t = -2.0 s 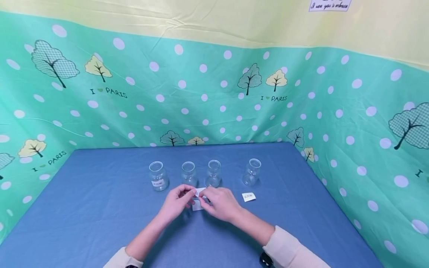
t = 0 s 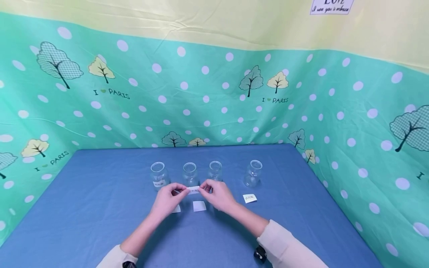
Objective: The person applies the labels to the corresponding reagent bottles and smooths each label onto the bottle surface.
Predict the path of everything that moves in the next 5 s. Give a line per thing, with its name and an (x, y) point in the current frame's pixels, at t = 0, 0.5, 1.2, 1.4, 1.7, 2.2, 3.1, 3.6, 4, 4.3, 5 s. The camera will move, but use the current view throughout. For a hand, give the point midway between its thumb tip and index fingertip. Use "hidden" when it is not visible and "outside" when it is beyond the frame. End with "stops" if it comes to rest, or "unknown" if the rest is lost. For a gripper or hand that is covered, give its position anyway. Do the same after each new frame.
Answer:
left hand: (185, 192) (183, 191) (182, 188) (182, 187) (182, 186) (182, 187) (180, 180) stops
right hand: (196, 191) (194, 189) (192, 186) (192, 186) (192, 185) (192, 185) (192, 178) stops

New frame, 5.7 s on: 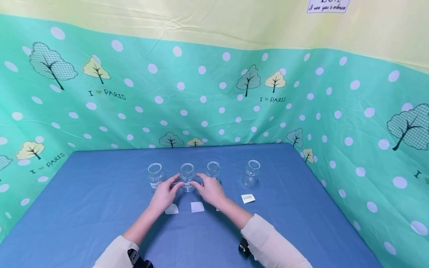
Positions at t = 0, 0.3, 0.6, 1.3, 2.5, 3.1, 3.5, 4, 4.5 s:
left hand: (178, 179) (177, 179) (178, 179) (177, 180) (205, 200) (215, 208) (215, 209) (215, 209) (216, 204)
right hand: (190, 179) (190, 179) (191, 178) (192, 179) (219, 201) (224, 207) (223, 208) (223, 208) (224, 204)

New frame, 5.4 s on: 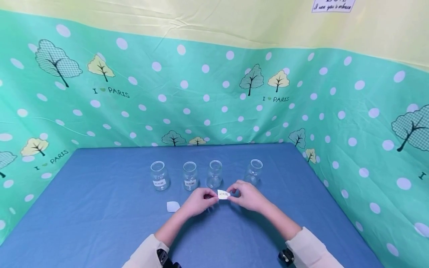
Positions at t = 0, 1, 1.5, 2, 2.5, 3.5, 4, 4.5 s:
white handwritten label: (223, 194) (221, 192) (221, 194) (221, 194) (223, 193) (232, 181) stops
white label backing paper: hidden hidden hidden hidden hidden (224, 189) (226, 194) (226, 201)
left hand: (216, 201) (217, 198) (219, 199) (218, 199) (218, 198) (216, 197) (221, 202) (219, 210)
right hand: (225, 198) (220, 197) (219, 197) (218, 197) (223, 194) (235, 182) stops

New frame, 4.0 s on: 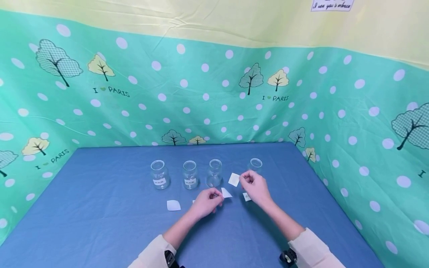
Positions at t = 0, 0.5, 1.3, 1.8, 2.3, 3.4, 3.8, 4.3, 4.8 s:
white handwritten label: (234, 179) (233, 181) (231, 182) (230, 182) (227, 182) (222, 181) (219, 180) (219, 183) (218, 183)
white label backing paper: (226, 193) (225, 200) stops
left hand: (221, 201) (219, 209) (215, 208) (213, 202) (215, 192) (216, 183) (212, 181) (212, 182) (211, 184)
right hand: (238, 179) (236, 181) (235, 182) (234, 182) (230, 182) (219, 190) (220, 189) stops

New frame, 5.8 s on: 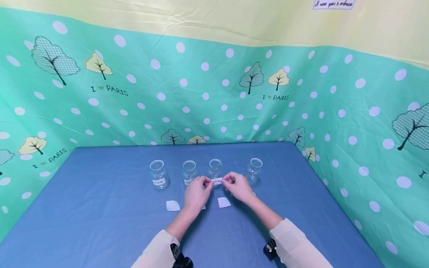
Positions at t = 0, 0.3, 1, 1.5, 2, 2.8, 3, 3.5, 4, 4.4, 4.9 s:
left hand: (210, 183) (209, 183) (207, 181) (207, 178) (207, 177) (207, 180) (206, 180) (206, 185) (227, 192) (240, 197) (243, 200)
right hand: (219, 182) (219, 181) (219, 176) (217, 175) (217, 175) (217, 177) (217, 177) (225, 180) (240, 188) (249, 195) (250, 197)

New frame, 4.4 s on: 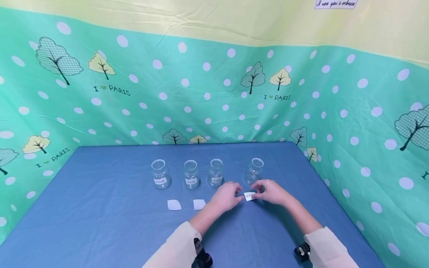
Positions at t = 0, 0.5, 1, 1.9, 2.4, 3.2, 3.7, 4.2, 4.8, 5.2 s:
white handwritten label: (250, 196) (250, 195) (251, 193) (247, 189) (245, 184) (242, 185) (245, 182) (253, 173) stops
white label backing paper: hidden hidden hidden hidden hidden hidden hidden (248, 185) (250, 195) (248, 198)
left hand: (241, 196) (244, 199) (244, 196) (241, 194) (237, 189) (241, 188) (241, 189) (243, 193) (247, 202) (243, 205)
right hand: (249, 195) (251, 197) (250, 196) (246, 193) (243, 187) (241, 189) (248, 182) (257, 173) stops

